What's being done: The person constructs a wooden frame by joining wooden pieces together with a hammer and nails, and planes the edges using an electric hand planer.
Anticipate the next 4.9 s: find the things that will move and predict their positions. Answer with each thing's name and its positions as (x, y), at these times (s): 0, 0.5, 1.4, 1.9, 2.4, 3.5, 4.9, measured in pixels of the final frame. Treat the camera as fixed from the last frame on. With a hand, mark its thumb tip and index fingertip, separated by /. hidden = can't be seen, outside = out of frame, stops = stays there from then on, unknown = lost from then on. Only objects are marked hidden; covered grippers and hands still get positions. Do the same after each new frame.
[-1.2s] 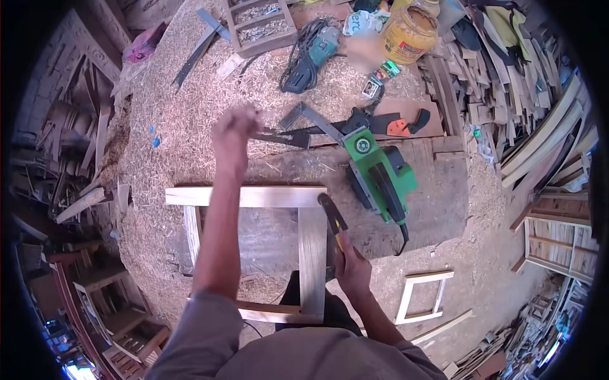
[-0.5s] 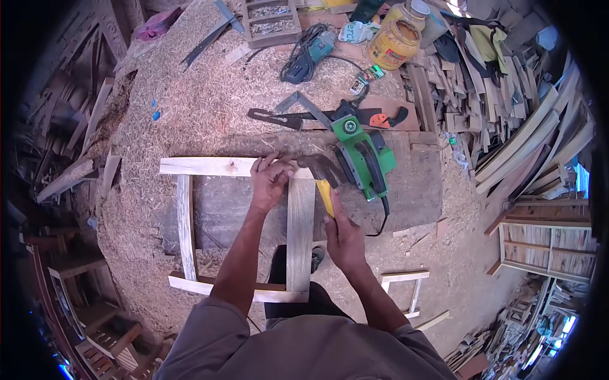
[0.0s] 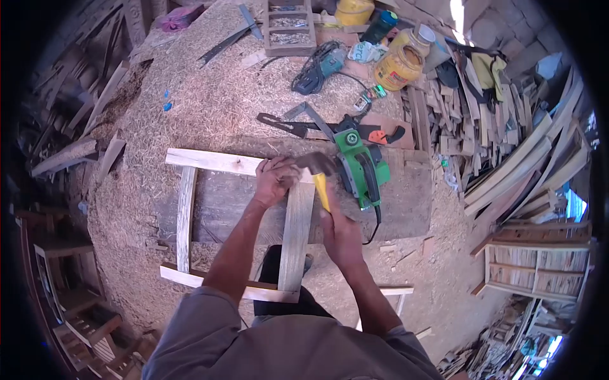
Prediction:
claw hammer with yellow handle: (321, 186) (312, 182) (314, 190) (323, 184) (361, 204) (404, 215) (404, 215)
large rectangular wooden frame: (240, 224) (238, 224) (237, 224) (238, 223) (240, 216) (232, 218) (201, 203)
left hand: (296, 186)/(295, 171) (296, 199)/(285, 158) (294, 200)/(283, 158) (293, 196)/(282, 155) (295, 195)/(284, 158) (241, 266)/(243, 268) (283, 200)/(273, 166)
right hand: (323, 215)/(332, 185) (319, 210)/(324, 186) (322, 221)/(328, 200) (327, 209)/(333, 183) (359, 229)/(366, 210) (399, 209)/(408, 192) (370, 178)/(382, 166)

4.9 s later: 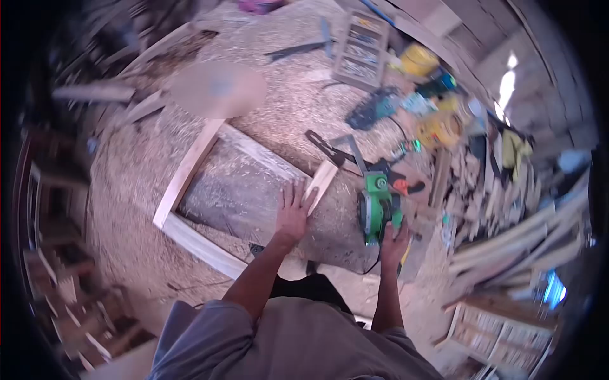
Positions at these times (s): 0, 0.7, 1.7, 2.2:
large rectangular wooden frame: (238, 198) (238, 214) (227, 213) (223, 210)
green electric hand planer: (379, 207) (366, 215) (304, 186) (245, 154)
left hand: (311, 217)/(314, 187) (285, 204)/(269, 181) (188, 161)/(181, 161) (188, 163)/(183, 162)
right hand: (391, 225)/(403, 217) (379, 214)/(378, 219) (302, 186)/(311, 185) (221, 148)/(234, 146)

